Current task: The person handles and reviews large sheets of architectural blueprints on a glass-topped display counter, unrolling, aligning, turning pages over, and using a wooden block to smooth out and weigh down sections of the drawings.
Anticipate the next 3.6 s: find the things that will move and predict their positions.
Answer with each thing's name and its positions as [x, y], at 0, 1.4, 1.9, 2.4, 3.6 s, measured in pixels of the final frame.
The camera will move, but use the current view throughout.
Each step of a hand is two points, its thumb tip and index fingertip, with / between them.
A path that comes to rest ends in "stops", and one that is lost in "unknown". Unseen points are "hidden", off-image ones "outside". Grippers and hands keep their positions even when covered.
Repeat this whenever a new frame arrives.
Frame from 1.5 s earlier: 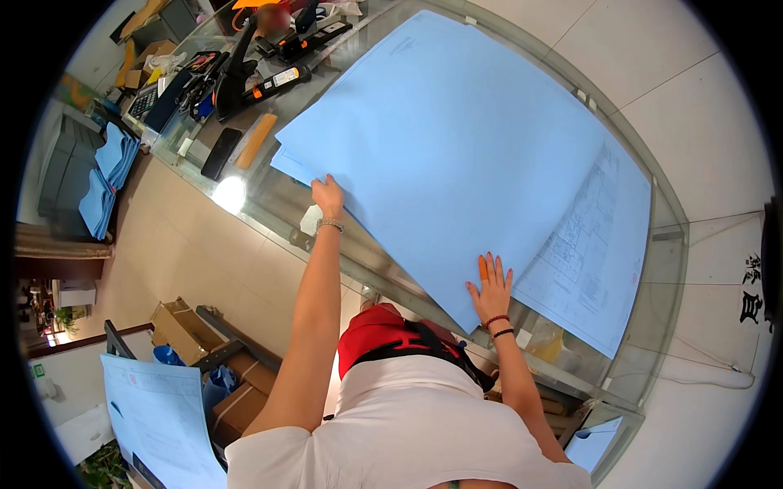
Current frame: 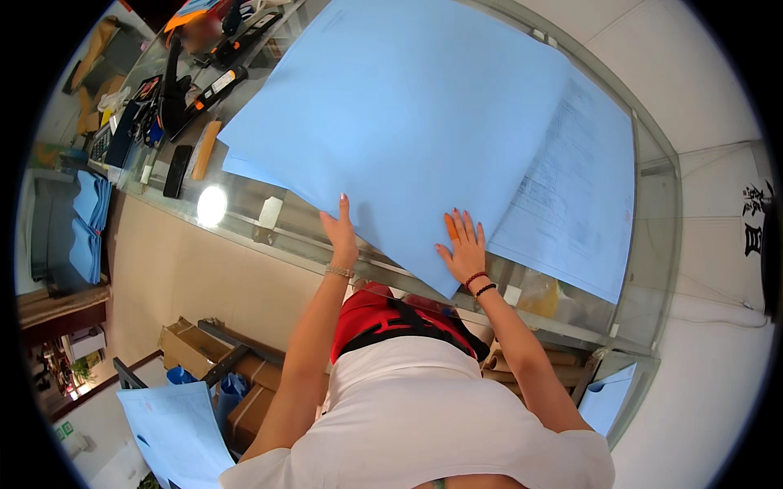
large folded blue blueprint sheet: [404, 132] [438, 111] [432, 100] [449, 109] [405, 119]
left hand: [344, 195]/[339, 199] [413, 255]/[405, 229] [410, 263]/[401, 238] [414, 244]/[409, 215] [426, 237]/[424, 210]
right hand: [439, 245]/[450, 217] [518, 110]/[525, 94] [539, 85]/[554, 76] [440, 225]/[456, 194] [516, 164]/[523, 165]

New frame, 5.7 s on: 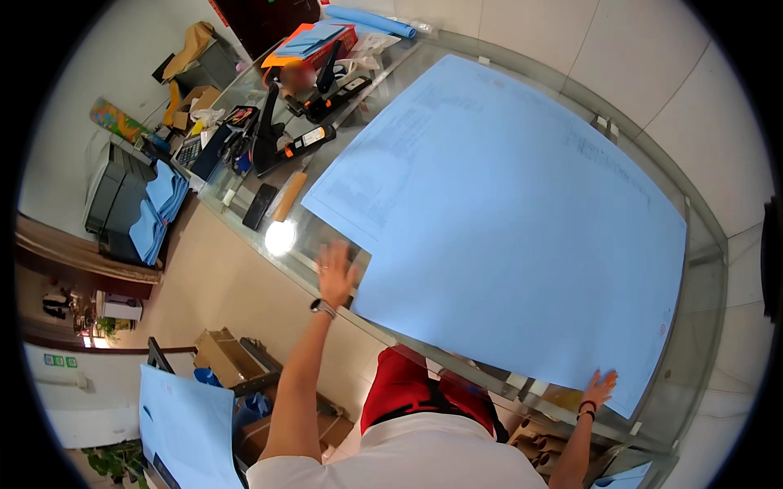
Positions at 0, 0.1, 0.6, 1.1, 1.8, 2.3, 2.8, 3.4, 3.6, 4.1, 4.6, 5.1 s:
large folded blue blueprint sheet: [514, 251] [519, 248] [510, 254] [547, 275] [554, 288] [536, 281] [511, 269] [524, 251] [524, 251] [524, 251] [524, 251] [519, 255]
wooden block: [289, 196] [289, 196] [275, 201] [507, 343] [608, 392] [504, 339] [367, 302] [459, 330] [505, 336] [516, 351] stops
left hand: [355, 267]/[343, 244] [309, 241]/[289, 226] [276, 222]/[273, 223] [461, 356]/[461, 354] [474, 348]/[494, 329] [531, 384]/[547, 361] [514, 416]/[525, 378] [441, 297]/[453, 286] [453, 309]/[467, 299] [479, 321]/[486, 312] [407, 283]/[411, 260] [356, 288]/[346, 277]
right hand: [598, 372]/[614, 371] [570, 366]/[589, 360] [474, 353]/[491, 338] [482, 353]/[497, 349] [592, 403]/[600, 403] [472, 372]/[488, 358] [366, 339]/[367, 335] [460, 354]/[469, 333] [502, 350]/[520, 334] [514, 361]/[529, 346] [518, 364]/[533, 350] [516, 366]/[531, 355]

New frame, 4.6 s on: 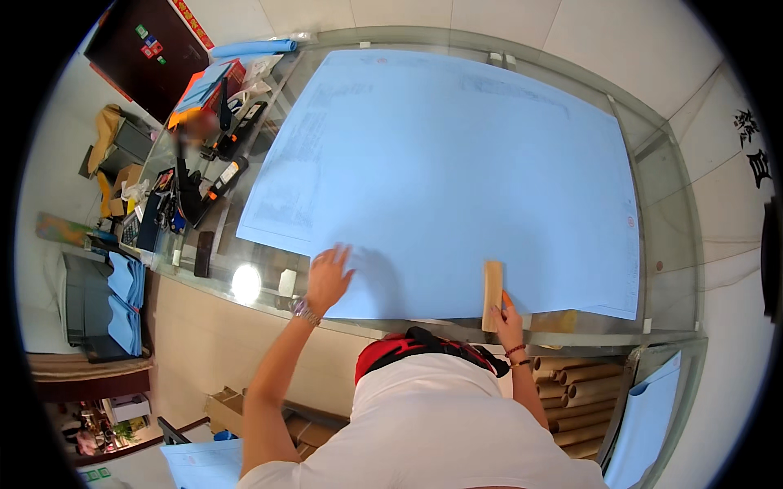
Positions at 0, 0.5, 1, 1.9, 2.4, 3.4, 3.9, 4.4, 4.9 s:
large folded blue blueprint sheet: [471, 202] [462, 208] [473, 212] [460, 233] [455, 232] [455, 231] [456, 228] [458, 218] [455, 219]
wooden block: [492, 295] [492, 297] [504, 295] [566, 311] [533, 289] [516, 286] [395, 230] [488, 133] [507, 110]
left hand: [353, 269]/[348, 247] [311, 293]/[300, 287] [326, 219]/[321, 212] [386, 306]/[402, 294] [389, 308]/[404, 295] [414, 279]/[409, 247] [413, 281]/[404, 248] [408, 298]/[398, 267] [414, 299]/[404, 266]
right hand: [494, 307]/[504, 289] [494, 311]/[505, 295] [504, 308]/[511, 299] [563, 323]/[566, 320] [530, 304]/[541, 295] [515, 301]/[525, 290] [409, 245]/[412, 238] [497, 143]/[507, 149] [509, 129]/[516, 115]

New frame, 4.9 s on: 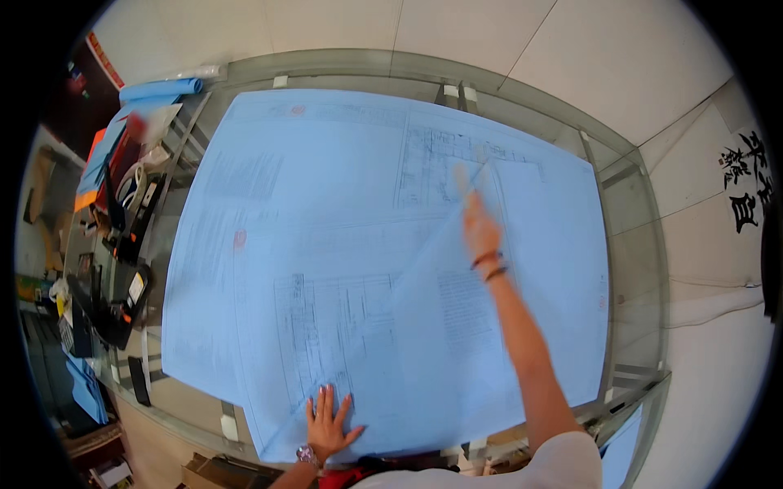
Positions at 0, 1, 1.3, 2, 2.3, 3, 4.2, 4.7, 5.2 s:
large folded blue blueprint sheet: [398, 324] [385, 335] [379, 331] [384, 355] [382, 364] [393, 344] [257, 291] [269, 276] [269, 273]
wooden block: [464, 183] [256, 452] outside [181, 427] [194, 432] stops
left hand: [362, 428]/[345, 398] [416, 358]/[377, 322] [399, 350]/[368, 314] [214, 422]/[205, 408] [260, 408]/[245, 391] [259, 391]/[249, 381] [133, 345]/[135, 332] [194, 355]/[202, 359] [196, 360]/[199, 362]
right hand: [465, 210]/[475, 191] [297, 460]/[300, 455] [280, 478]/[269, 464] [228, 427]/[216, 412] [386, 421]/[395, 407] [426, 420]/[427, 410] [370, 310]/[374, 294] [353, 278]/[368, 265] [357, 277]/[382, 265]

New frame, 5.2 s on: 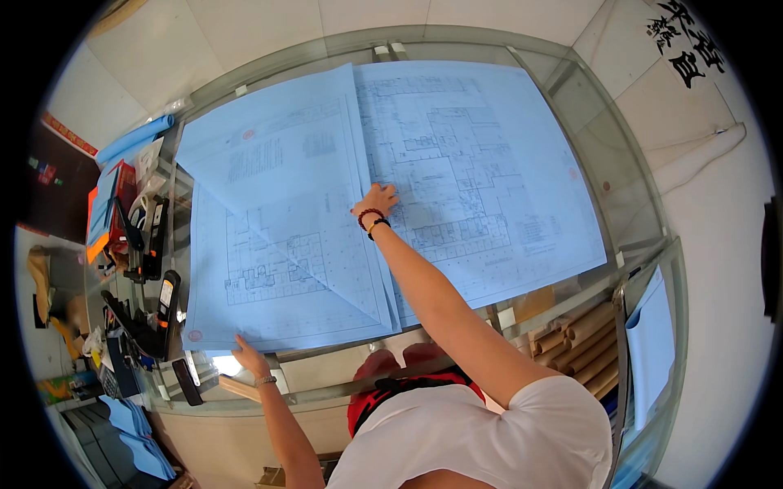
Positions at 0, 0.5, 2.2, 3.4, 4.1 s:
large folded blue blueprint sheet: [281, 220] [284, 218] [418, 256] [396, 267] [394, 262]
left hand: [235, 334]/[239, 338] [240, 330]/[242, 335] [264, 331]/[271, 320] [250, 332]/[252, 330] [268, 321]/[267, 325]
right hand: [355, 208]/[373, 192] [357, 205]/[378, 189] [508, 309]/[502, 304] [568, 300]/[568, 293] [574, 294]/[572, 289]

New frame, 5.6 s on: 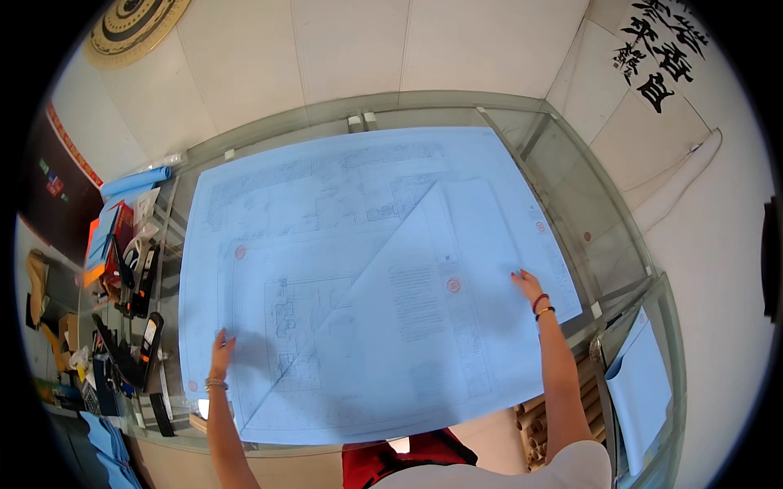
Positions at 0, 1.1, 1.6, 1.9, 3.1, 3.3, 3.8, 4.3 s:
large folded blue blueprint sheet: [373, 318] [345, 231] [358, 301] [376, 339] [379, 340] [380, 335] [386, 322] [391, 322]
left hand: [234, 339]/[224, 328] [146, 332]/[147, 324] [166, 320]/[171, 321] [221, 336]/[222, 342] [218, 359]/[219, 356] [220, 359]/[222, 358] [231, 348]/[228, 346] [230, 352]/[220, 346]
right hand: [511, 274]/[517, 271] [548, 235]/[553, 224] [565, 242]/[563, 236] [523, 285]/[528, 278] [528, 405]/[518, 397] [526, 398]/[520, 388] [533, 371]/[533, 368] [539, 367]/[543, 364]

